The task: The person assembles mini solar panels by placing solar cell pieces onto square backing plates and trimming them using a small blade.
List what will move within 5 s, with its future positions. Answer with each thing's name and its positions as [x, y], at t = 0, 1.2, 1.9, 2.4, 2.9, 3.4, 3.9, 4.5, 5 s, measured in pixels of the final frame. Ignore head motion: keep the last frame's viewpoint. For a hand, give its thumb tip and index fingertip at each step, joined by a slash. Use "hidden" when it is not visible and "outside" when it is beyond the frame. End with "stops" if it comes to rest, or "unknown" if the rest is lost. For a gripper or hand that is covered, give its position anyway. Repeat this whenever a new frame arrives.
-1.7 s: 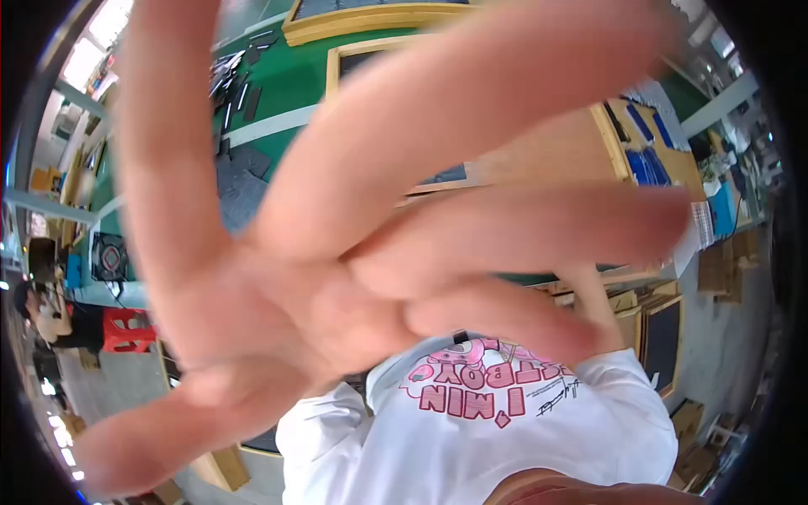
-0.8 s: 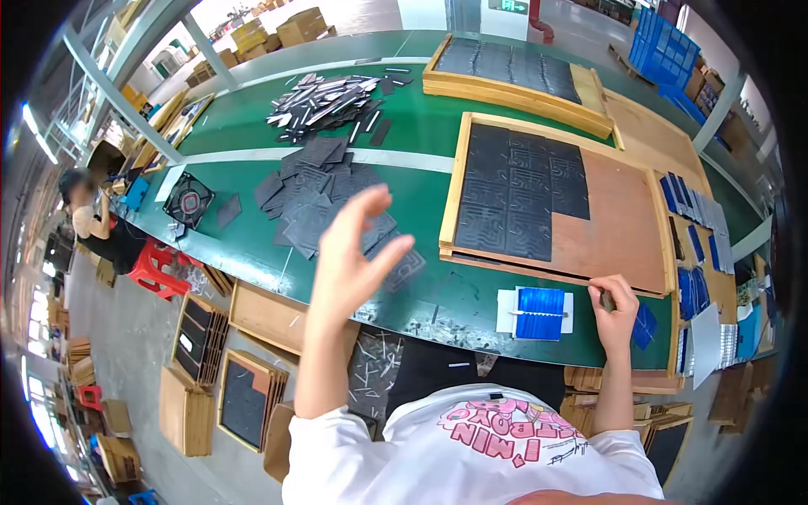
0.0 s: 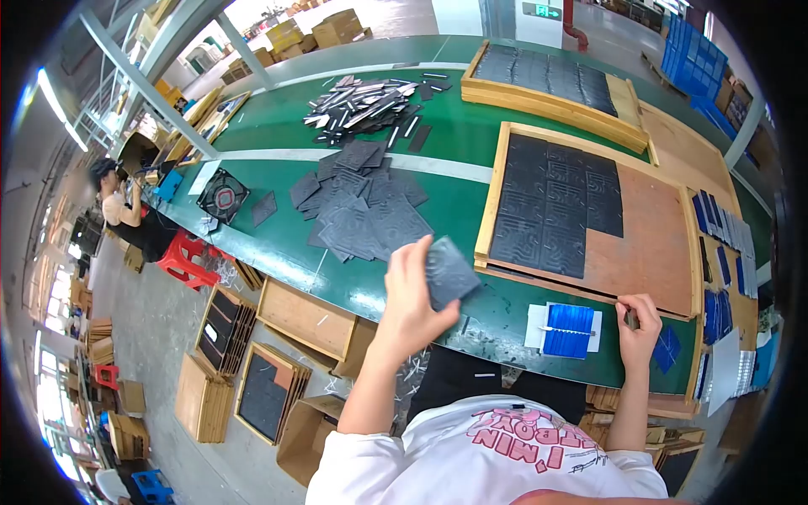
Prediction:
black square backing plate: [447, 273] hidden [374, 157] [299, 166] [332, 216] [391, 299] [546, 352] [552, 355] [555, 352]
pile of dark backing plates: [362, 202] [362, 202] [374, 217] [393, 233] stops
dark square backing plate: [264, 208] [264, 208] [264, 208] [264, 208] [314, 200] stops
left hand: [451, 301]/[431, 238] [582, 359]/[633, 293] [363, 161]/[346, 137] [306, 173]/[284, 158] [312, 224]/[300, 202] [393, 323]/[377, 270] [521, 358]/[547, 312] [532, 332]/[575, 323] [535, 324]/[584, 343]
right hand: [620, 306]/[624, 302] [623, 309]/[629, 303] [621, 302]/[622, 295] [625, 302]/[628, 298] [625, 304]/[627, 298] [619, 302]/[621, 296] [549, 346]/[554, 336] [554, 354]/[571, 337] [564, 339]/[582, 318]

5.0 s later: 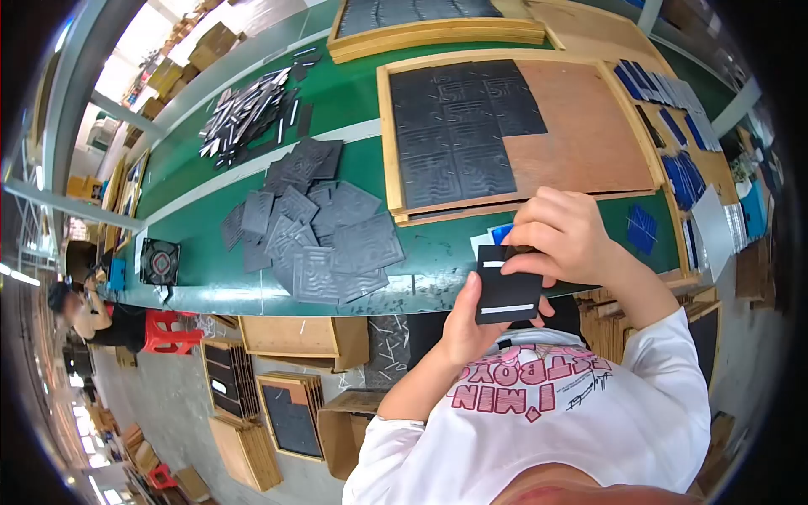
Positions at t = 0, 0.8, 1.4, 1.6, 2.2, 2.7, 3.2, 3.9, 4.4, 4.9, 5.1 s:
black square backing plate: [509, 284] [465, 221] [482, 194] [483, 193] [477, 192] [496, 201] stops
blue striped solar cell piece: [502, 234] [502, 234] [523, 254] [522, 253] [527, 249] [515, 199] [512, 201] [509, 204] [510, 203] [508, 203] [504, 206]
small blade with tape-wrapped handle: hidden [555, 296] [552, 268] [551, 270] [565, 266] [557, 213] [552, 219] stops
left hand: [468, 267]/[537, 263] [419, 218]/[442, 174] [501, 235]/[457, 157] [504, 232]/[457, 158] [498, 230]/[449, 160] [506, 243]/[469, 162] [505, 243]/[473, 162] [518, 240]/[475, 164] stops
right hand: [510, 270]/[520, 241] [531, 302]/[528, 277] [531, 281]/[523, 233] [533, 280]/[522, 233] [541, 278]/[532, 227] [527, 231]/[519, 167] [523, 233]/[514, 172] [521, 230]/[511, 174] [522, 233]/[512, 173] [530, 220]/[513, 168] [527, 223]/[512, 171]

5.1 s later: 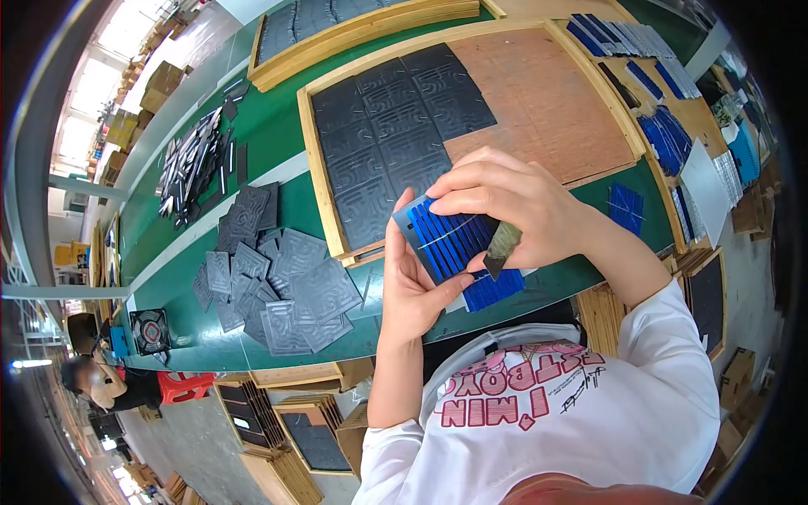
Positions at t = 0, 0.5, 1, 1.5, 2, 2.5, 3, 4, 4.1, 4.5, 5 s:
black square backing plate: [443, 235] [438, 224] [430, 220] [429, 221] [426, 221] [423, 215] stops
blue striped solar cell piece: [449, 236] [441, 224] [433, 221] [431, 222] [428, 222] [429, 214] [431, 210] [425, 209] stops
small blade with tape-wrapped handle: [501, 249] [521, 209] [496, 211] [493, 212] [493, 212] [491, 221] [487, 226] [482, 230] [481, 231] [483, 231] [487, 224]
left hand: [475, 281]/[409, 192] [456, 261]/[400, 191] [437, 239]/[393, 195] unknown
right hand: [477, 255]/[441, 209] [477, 240]/[460, 179] [467, 228]/[451, 210] [467, 229]/[449, 208] [463, 230]/[446, 203] [459, 237]/[437, 181] [457, 242]/[437, 172] [453, 245]/[437, 174] [453, 245]/[437, 173] [455, 243]/[437, 173] [454, 236]/[439, 171]

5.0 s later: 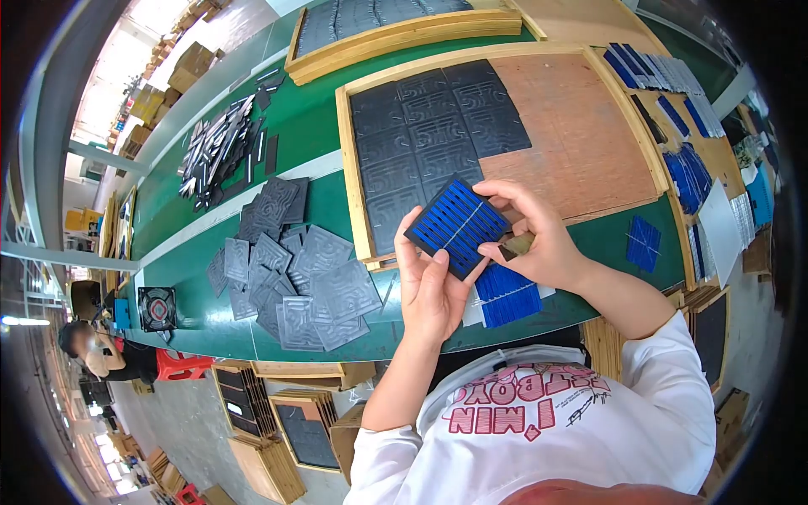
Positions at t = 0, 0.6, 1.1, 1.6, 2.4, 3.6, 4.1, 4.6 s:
black square backing plate: [457, 226] [476, 226] [479, 233] [482, 224] [511, 156] stops
black square backing plate: [345, 292] [345, 292] [345, 292] [345, 292] [345, 292] [404, 312] [468, 311] [470, 311]
blue striped solar cell piece: [458, 226] [477, 225] [481, 234] [483, 224] hidden hidden hidden hidden
small blade with tape-wrapped handle: [516, 246] [507, 238] [545, 202] [551, 203] [534, 161] [513, 293] [495, 298] [516, 305]
left hand: [447, 251]/[415, 207] [470, 260]/[437, 212] [468, 261]/[431, 211] [456, 255]/[453, 250] [455, 257]/[463, 235] [417, 328]/[351, 289] [400, 288]/[490, 267] [415, 278]/[487, 259]
right hand: [483, 253]/[478, 189] [479, 251]/[479, 176] [514, 216]/[503, 181] [517, 213]/[509, 173] [525, 187]/[507, 118] [481, 313]/[480, 280] [486, 324]/[495, 291] [491, 353]/[499, 330]

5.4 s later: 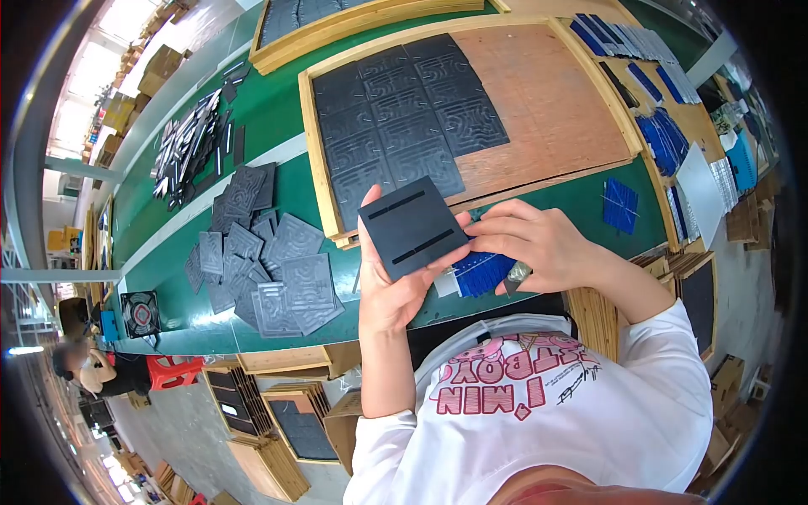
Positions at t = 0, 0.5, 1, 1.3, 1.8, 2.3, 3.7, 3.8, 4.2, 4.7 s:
black square backing plate: [413, 229] [404, 212] [437, 212] [440, 210] [440, 214] [446, 215] [447, 211] [448, 211] [441, 201] [442, 201]
blue striped solar cell piece: [484, 269] [484, 258] [460, 213] [459, 212] [452, 215] [452, 218] [453, 215] [454, 215] [444, 207] [443, 207]
small blade with tape-wrapped handle: [516, 276] [536, 264] [503, 232] [501, 230] [497, 231] [500, 229] [497, 226] [497, 225] [510, 187] [502, 192]
left hand: [431, 277]/[378, 183] [438, 251]/[374, 178] [459, 256]/[401, 171] [457, 257]/[403, 171] [463, 256]/[405, 170] [474, 256]/[408, 169] [440, 228]/[411, 172] [438, 225]/[411, 172] [442, 224]/[404, 171] [442, 223]/[402, 174]
right hand: [502, 284]/[474, 246] [509, 284]/[484, 227] [478, 250]/[450, 181] [473, 252]/[450, 182] [474, 242]/[441, 181] [472, 244]/[442, 182] [479, 232]/[440, 179] [476, 234]/[440, 180] [475, 212]/[458, 159] [473, 214]/[461, 196]

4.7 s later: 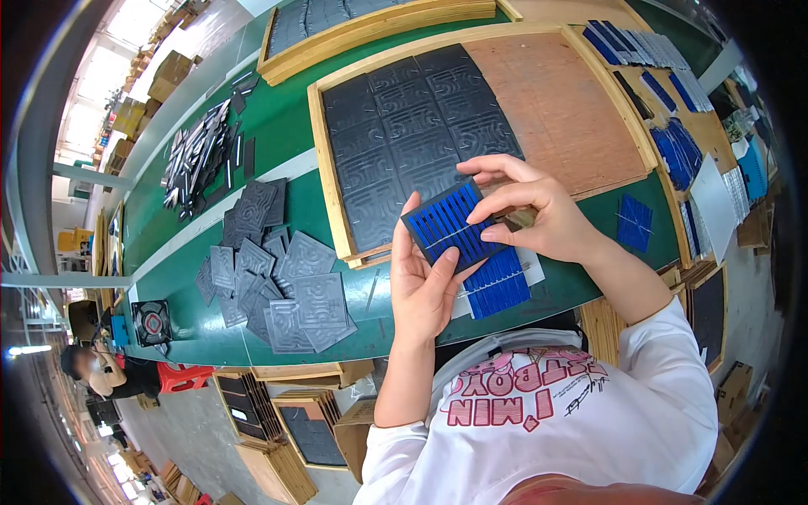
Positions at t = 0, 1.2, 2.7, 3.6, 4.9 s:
black square backing plate: [456, 227] [451, 225] [468, 226] [498, 179] [483, 192]
small blade with tape-wrapped handle: [518, 218] [511, 213] [534, 231] [515, 183] [498, 289]
left hand: [456, 250]/[416, 196] [443, 245]/[414, 198] [426, 250]/[433, 241] [424, 249]/[426, 230] [299, 307]/[268, 292]
right hand: [488, 240]/[476, 223] [477, 237]/[467, 167] [508, 288]/[463, 155] [502, 221]/[485, 137] [468, 296]/[453, 267]

